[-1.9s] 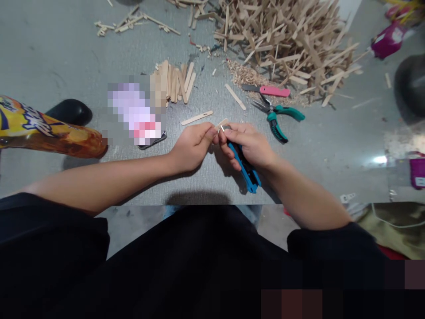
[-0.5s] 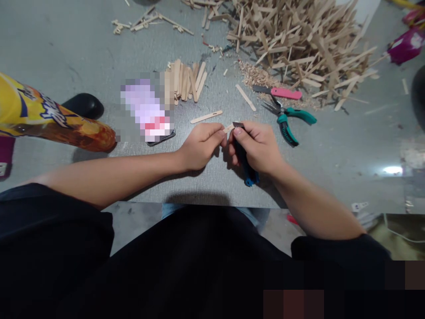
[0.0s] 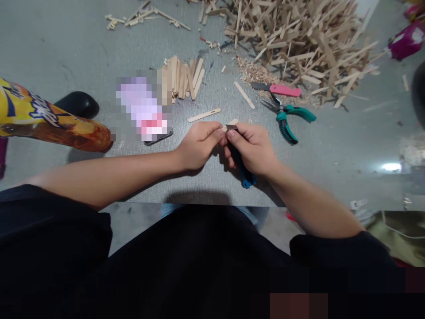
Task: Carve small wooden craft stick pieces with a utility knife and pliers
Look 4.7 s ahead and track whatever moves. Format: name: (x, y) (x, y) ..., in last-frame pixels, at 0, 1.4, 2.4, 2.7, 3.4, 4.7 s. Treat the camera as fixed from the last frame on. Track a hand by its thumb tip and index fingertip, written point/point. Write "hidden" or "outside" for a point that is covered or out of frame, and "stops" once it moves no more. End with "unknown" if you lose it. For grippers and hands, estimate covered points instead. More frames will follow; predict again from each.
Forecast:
blue and black utility knife: (240, 160) (246, 160) (247, 161) (246, 160) (248, 168) (252, 151)
left hand: (237, 125)/(219, 146) (240, 128)/(222, 149) (230, 128)/(221, 144) (228, 128)/(221, 145) (227, 133)/(218, 146) (225, 129)/(221, 135)
right hand: (221, 124)/(226, 144) (217, 126)/(227, 146) (225, 122)/(228, 138) (224, 124)/(228, 138) (220, 129)/(229, 142) (233, 116)/(243, 126)

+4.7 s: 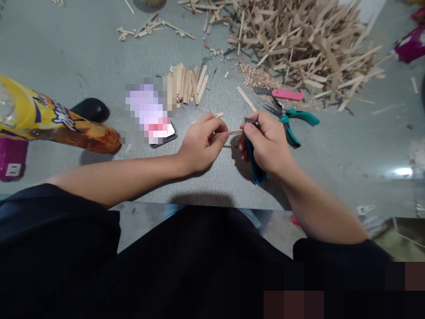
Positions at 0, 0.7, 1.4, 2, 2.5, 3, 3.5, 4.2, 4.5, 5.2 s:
blue and black utility knife: (254, 154) (272, 147) (260, 183) (252, 183) (254, 184) (260, 184) (265, 184) (239, 151) stops
wooden craft stick: (232, 133) (231, 147) (221, 157) (223, 157) (222, 156) (225, 160) (220, 157) stops
left hand: (228, 132)/(224, 138) (223, 153)/(224, 152) (219, 212)/(222, 174) (209, 211)/(221, 175) (208, 210)/(222, 174) (206, 209)/(222, 180) (209, 203)/(228, 181) (205, 208)/(222, 180) stops
right hand: (236, 121)/(245, 130) (256, 105)/(258, 123) (227, 161)/(234, 173) (217, 157)/(231, 175) (218, 157)/(233, 175) unknown

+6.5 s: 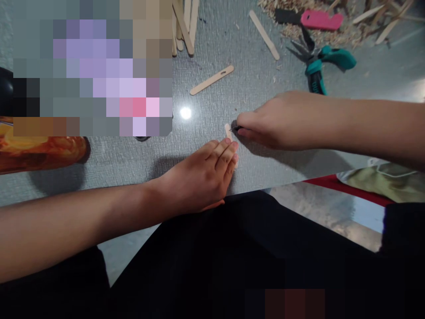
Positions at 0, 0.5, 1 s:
right hand: (240, 133)/(247, 132) (253, 135)/(248, 134) unknown

